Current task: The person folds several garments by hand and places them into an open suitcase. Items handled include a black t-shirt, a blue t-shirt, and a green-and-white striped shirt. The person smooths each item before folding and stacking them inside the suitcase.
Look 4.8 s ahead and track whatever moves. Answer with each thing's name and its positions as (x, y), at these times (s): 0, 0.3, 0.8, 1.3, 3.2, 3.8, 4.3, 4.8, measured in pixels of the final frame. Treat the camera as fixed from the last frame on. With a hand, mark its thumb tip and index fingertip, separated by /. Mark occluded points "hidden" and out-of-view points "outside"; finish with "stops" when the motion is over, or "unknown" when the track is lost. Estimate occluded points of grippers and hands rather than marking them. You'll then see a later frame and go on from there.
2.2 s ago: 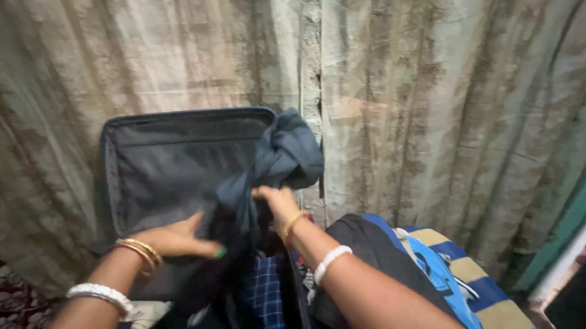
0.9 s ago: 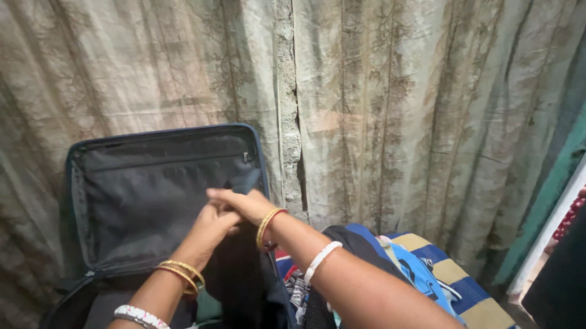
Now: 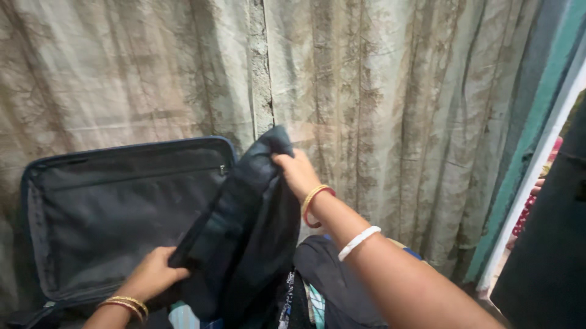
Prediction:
dark navy trousers: (243, 233) (226, 233) (189, 253) (208, 275) (159, 161) (263, 291) (293, 319) outside
left hand: (193, 269)/(190, 262) (129, 223)/(116, 212) (98, 210)/(83, 203) (188, 194)/(169, 186) unknown
right hand: (275, 156)/(271, 162) (289, 153)/(285, 155) (275, 172)/(270, 177) (196, 201)/(203, 191) (283, 134)/(285, 140) (353, 214)/(363, 221) (325, 247)/(323, 227) (273, 303)/(273, 292)

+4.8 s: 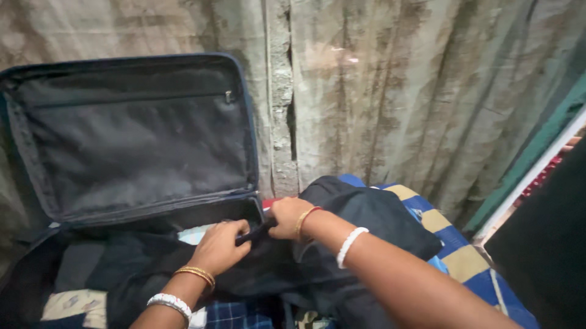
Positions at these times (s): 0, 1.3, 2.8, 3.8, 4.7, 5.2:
dark navy trousers: (266, 265) (261, 274) (238, 226) (250, 245) (236, 232) (214, 280)
left hand: (247, 244)/(244, 233) (221, 292)/(223, 285) (109, 274)/(107, 251) (202, 258)/(195, 243) (14, 273)/outside outside
right hand: (273, 234)/(273, 224) (242, 252)/(243, 248) (232, 194)/(224, 181) (224, 214)/(227, 202) (235, 186)/(238, 177) (213, 230)/(209, 219)

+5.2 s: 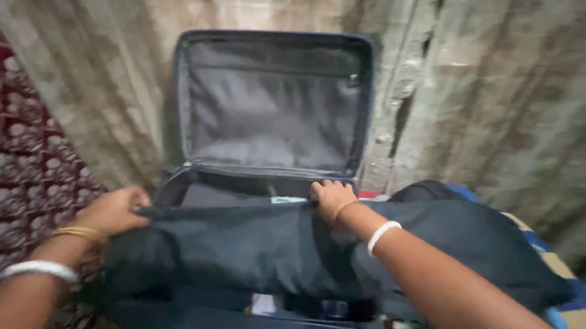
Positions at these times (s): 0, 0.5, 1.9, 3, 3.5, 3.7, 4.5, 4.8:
dark navy trousers: (307, 251) (333, 256) (358, 257) (417, 272) (432, 275) (439, 267) (401, 250) (400, 251)
left hand: (149, 221)/(145, 204) (177, 245)/(165, 224) (448, 287)/(433, 238) (464, 239)/(456, 221) (468, 237)/(465, 220) (467, 229)/(480, 225) (461, 256)/(455, 215) (462, 269)/(455, 223)
right hand: (315, 205)/(312, 194) (223, 291)/(210, 262) (442, 264)/(443, 227) (497, 249)/(492, 240) (509, 256)/(491, 262) (525, 246)/(504, 248) (465, 236)/(472, 215) (466, 249)/(482, 227)

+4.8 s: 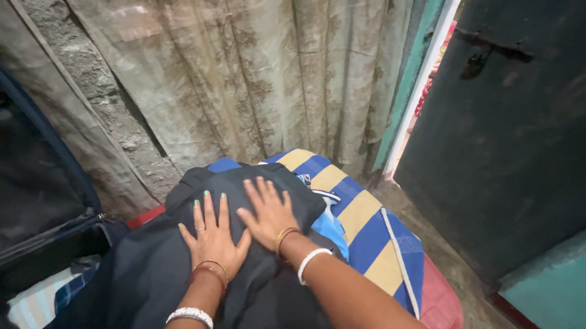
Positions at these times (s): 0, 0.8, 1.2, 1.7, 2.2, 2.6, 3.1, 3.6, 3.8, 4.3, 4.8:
dark navy trousers: (179, 260) (195, 260) (188, 263) (169, 268) (172, 303) (144, 298) (138, 294) (134, 297) (139, 297) (134, 293) (166, 261)
left hand: (248, 232)/(220, 195) (273, 230)/(245, 193) (285, 238)/(245, 191) (255, 253)/(269, 228) (169, 258)/(145, 226) (221, 245)/(192, 217) (232, 270)/(192, 225) (235, 292)/(194, 225) (236, 290)/(192, 226) (227, 285)/(179, 230) (273, 245)/(236, 199)
right hand: (240, 213)/(248, 182) (305, 197)/(315, 208) (275, 188)/(270, 182) (213, 266)/(206, 252) (201, 287)/(192, 223) (208, 236)/(203, 200) (198, 226)/(194, 188) (211, 225)/(216, 186) (223, 213)/(236, 184) (213, 220)/(210, 183) (270, 176)/(272, 143)

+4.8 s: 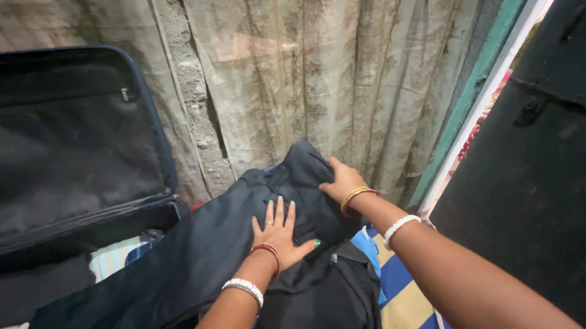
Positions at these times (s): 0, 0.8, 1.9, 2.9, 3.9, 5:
dark navy trousers: (224, 242) (198, 260) (182, 271) (198, 255) (222, 239) (205, 262)
left hand: (317, 246)/(290, 201) (272, 262)/(279, 240) (266, 284)/(234, 224) (265, 283)/(233, 223) (278, 252)/(275, 228) (252, 243)/(240, 214)
right hand: (320, 187)/(326, 160) (235, 232)/(238, 205) (245, 216)/(244, 188) (261, 216)/(269, 194) (252, 219)/(255, 185) (250, 227)/(250, 196)

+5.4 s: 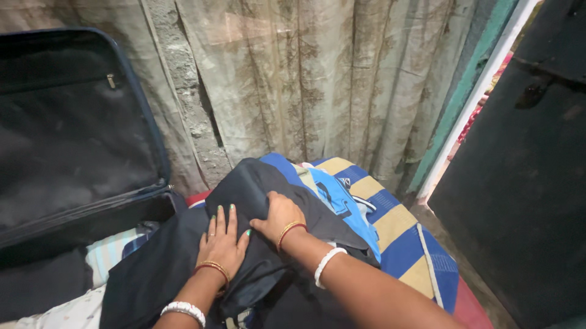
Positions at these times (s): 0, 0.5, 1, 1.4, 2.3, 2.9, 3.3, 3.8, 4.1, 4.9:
dark navy trousers: (206, 251) (231, 225) (256, 226) (241, 245) (216, 254) (217, 247) (200, 229) (119, 219) (57, 265) outside
left hand: (248, 234)/(231, 206) (284, 213)/(264, 181) (251, 181)/(268, 176) (218, 202)/(230, 210) (249, 228)/(232, 205) (227, 222)/(234, 231) (173, 208)/(196, 205) (63, 200)/(100, 199) outside/(10, 235) outside
right hand: (253, 224)/(269, 196) (291, 180)/(300, 157) (263, 191)/(275, 163) (236, 229)/(234, 200) (250, 213)/(249, 181) (233, 240)/(229, 233) (213, 196)/(221, 192) (115, 195)/(117, 187) (53, 231)/(55, 225) (68, 318)/(74, 275)

